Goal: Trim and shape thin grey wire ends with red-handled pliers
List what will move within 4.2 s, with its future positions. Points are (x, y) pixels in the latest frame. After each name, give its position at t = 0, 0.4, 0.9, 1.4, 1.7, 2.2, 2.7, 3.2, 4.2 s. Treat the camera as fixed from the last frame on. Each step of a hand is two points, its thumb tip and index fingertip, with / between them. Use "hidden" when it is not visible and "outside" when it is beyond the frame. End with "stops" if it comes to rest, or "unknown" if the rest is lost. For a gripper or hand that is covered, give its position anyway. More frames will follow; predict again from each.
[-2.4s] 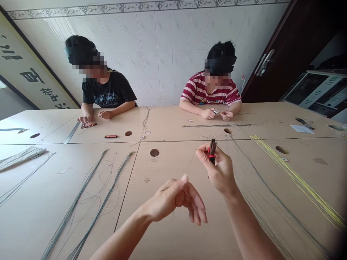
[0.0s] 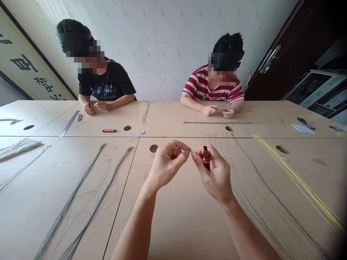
thin grey wire: (191, 151) (190, 152) (189, 154) (187, 155) (189, 155) (187, 156) stops
left hand: (189, 150)/(189, 154) (189, 151)/(187, 157) (188, 151)/(186, 157) (179, 158)/(180, 156) (182, 159)/(187, 161) (181, 156)/(182, 161) (181, 157)/(182, 161) (184, 156)/(184, 161) (187, 159)/(185, 163)
right hand: (193, 154)/(196, 159) (193, 154)/(195, 159) (192, 156)/(193, 158) (193, 156)/(194, 158) (193, 156)/(193, 159) (191, 158)/(192, 162) (191, 159)/(192, 162) (192, 158)/(193, 163) (191, 159)/(194, 166)

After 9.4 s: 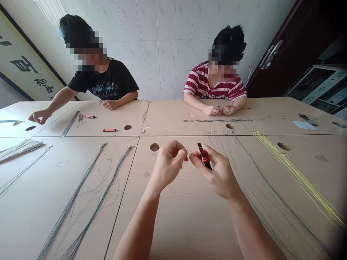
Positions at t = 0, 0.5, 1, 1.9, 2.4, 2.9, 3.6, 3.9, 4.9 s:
red-handled pliers: (205, 157) (206, 155) (207, 156) (197, 161) (197, 160) (197, 159) (199, 158) (201, 159) (205, 167)
thin grey wire: (189, 152) (188, 152) (189, 152) (178, 148) (179, 148) (180, 148) (181, 149) (183, 150) (182, 157)
left hand: (183, 152)/(184, 157) (182, 151)/(183, 157) (184, 153)/(185, 158) (172, 148)/(174, 154) (174, 149)/(176, 155) (175, 149)/(177, 155) (177, 150)/(178, 157) (179, 150)/(180, 158) (163, 138)/(162, 142)
right hand: (191, 155)/(195, 162) (191, 154)/(194, 157) (192, 154)/(195, 159) (196, 167)/(194, 165) (199, 164)/(200, 165) (198, 163)/(200, 165) (201, 162)/(201, 165) (202, 163)/(203, 165) (209, 169)/(211, 173)

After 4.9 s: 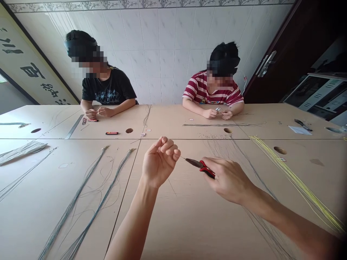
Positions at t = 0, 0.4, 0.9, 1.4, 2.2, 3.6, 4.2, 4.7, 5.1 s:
red-handled pliers: (203, 168) (203, 174) (205, 179) (205, 181) (204, 177) (183, 174) (186, 182) (189, 186) (190, 187)
thin grey wire: (181, 157) (180, 166) (180, 171) (180, 173) (180, 168) (161, 167) (159, 174) (160, 180) (160, 180)
left hand: (164, 139)/(163, 143) (172, 143)/(171, 145) (176, 146)/(175, 151) (177, 148)/(175, 154) (174, 145)/(172, 148) (151, 149)/(146, 153) (148, 149)/(146, 153) (152, 155)/(153, 165) (149, 152)/(149, 162)
right hand: (206, 170)/(208, 173) (210, 177)/(212, 182) (214, 183)/(215, 186) (214, 185)/(215, 188) (209, 182)/(212, 185) (187, 181)/(191, 180) (188, 190)/(191, 193) (191, 194)/(197, 196) (193, 195)/(199, 198)

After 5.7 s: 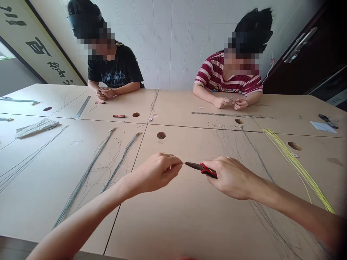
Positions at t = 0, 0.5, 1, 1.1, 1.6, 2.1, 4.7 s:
red-handled pliers: (204, 169) (208, 169) (210, 167) (210, 165) (209, 167) (205, 158) (303, 175)
thin grey wire: (183, 163) (187, 169) (188, 167) (188, 165) (186, 169) (183, 157) (273, 218)
left hand: (181, 166)/(181, 175) (182, 168)/(174, 177) (180, 169)/(172, 176) (180, 167)/(172, 174) (179, 169)/(169, 176) (179, 161)/(181, 160) outside
right hand: (212, 176)/(216, 178) (215, 165)/(216, 171) (216, 161)/(218, 168) (216, 159)/(218, 166) (215, 164)/(219, 169) (212, 160)/(214, 163) (277, 182)/(287, 187)

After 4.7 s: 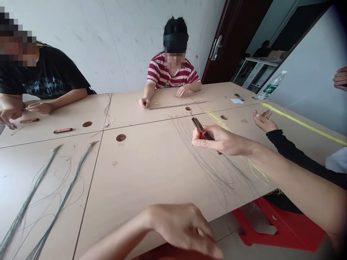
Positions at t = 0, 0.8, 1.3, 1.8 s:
red-handled pliers: (204, 134) (192, 135) (189, 133) (193, 148)
thin grey wire: (195, 170) (187, 163) (184, 166) (187, 167)
left hand: (221, 242)/(215, 254) (184, 149)/(185, 153) (180, 149)/(182, 154) (177, 145)/(176, 150)
right hand: (192, 144)/(201, 146) (182, 146)/(188, 149) (180, 139)/(188, 143) (182, 146)/(182, 151)

